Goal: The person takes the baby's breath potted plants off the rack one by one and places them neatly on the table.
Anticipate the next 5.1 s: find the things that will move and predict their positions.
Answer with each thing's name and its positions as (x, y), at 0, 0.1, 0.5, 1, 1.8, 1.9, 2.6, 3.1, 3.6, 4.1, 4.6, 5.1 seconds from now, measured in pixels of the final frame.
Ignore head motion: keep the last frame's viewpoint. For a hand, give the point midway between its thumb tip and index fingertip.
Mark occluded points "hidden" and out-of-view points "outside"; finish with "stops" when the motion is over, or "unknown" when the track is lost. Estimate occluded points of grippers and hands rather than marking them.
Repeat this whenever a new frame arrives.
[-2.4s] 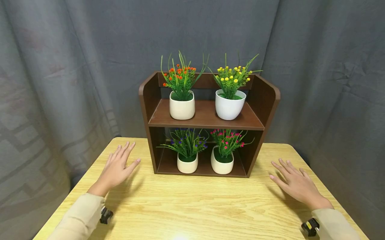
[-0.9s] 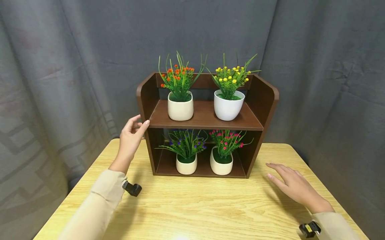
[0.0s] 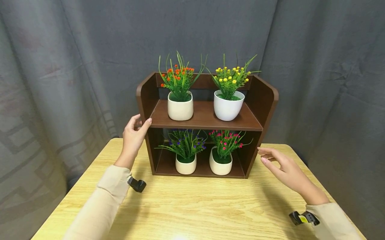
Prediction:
yellow-flowered plant in white pot: (229, 97) (229, 97) (229, 97) (229, 97) (229, 96) (229, 96) (229, 96) (231, 99) (236, 103) (246, 110) (253, 120) (263, 143)
right hand: (264, 156) (262, 153) (255, 138) (248, 115) (239, 97) (239, 96) (236, 97) (238, 99) (243, 105) (252, 112) (261, 125) (269, 148)

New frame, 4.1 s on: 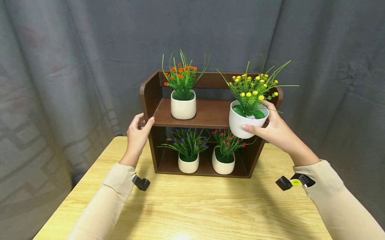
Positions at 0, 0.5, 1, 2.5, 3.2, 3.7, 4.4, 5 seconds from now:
yellow-flowered plant in white pot: (249, 109) (256, 119) (266, 142) (288, 186) (295, 191) stops
right hand: (256, 112) (265, 125) (273, 148) (300, 190) (303, 199) (304, 199) (319, 187) (317, 177)

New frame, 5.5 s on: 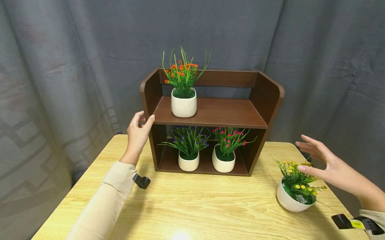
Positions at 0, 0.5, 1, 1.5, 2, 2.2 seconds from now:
right hand: (307, 153) (288, 139) (255, 129) (223, 116) (206, 104) (200, 102)

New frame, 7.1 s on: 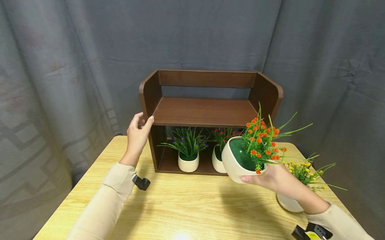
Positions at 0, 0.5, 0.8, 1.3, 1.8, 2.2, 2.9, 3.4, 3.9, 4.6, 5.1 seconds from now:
orange-flowered plant in cream pot: (250, 152) (256, 172) (256, 181) (254, 185) stops
right hand: (249, 167) (256, 184) (256, 193) (257, 204) (256, 199) (256, 197) (259, 194) (268, 188) (272, 175) (280, 144) (281, 122)

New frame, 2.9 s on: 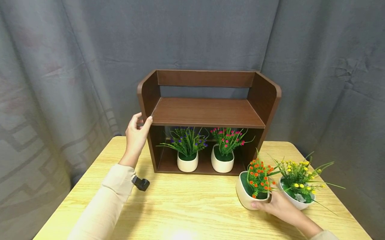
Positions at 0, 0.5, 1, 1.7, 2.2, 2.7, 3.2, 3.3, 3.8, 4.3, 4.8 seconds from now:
left hand: (149, 115) (149, 116) (149, 115) (149, 115) (149, 115) (149, 116) (148, 115) (147, 115) (146, 116) (145, 120) (159, 128)
right hand: (258, 193) (267, 187) (271, 174) (278, 143) (280, 121) (277, 114) (269, 114) stops

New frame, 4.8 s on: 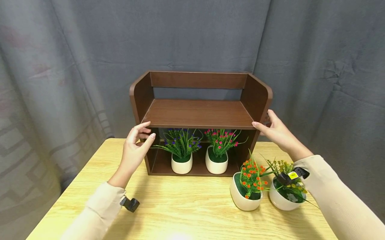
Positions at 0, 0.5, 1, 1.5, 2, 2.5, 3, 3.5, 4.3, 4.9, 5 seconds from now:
pink-flowered plant in cream pot: (218, 153) (218, 153) (218, 153) (218, 153) (218, 154) (219, 153) (220, 157) (219, 161) (214, 172) (212, 180) (212, 181)
left hand: (152, 130) (184, 152) (206, 169) (214, 163) (219, 157) (220, 155) (222, 159) (220, 164) (215, 174) (214, 182) (213, 183)

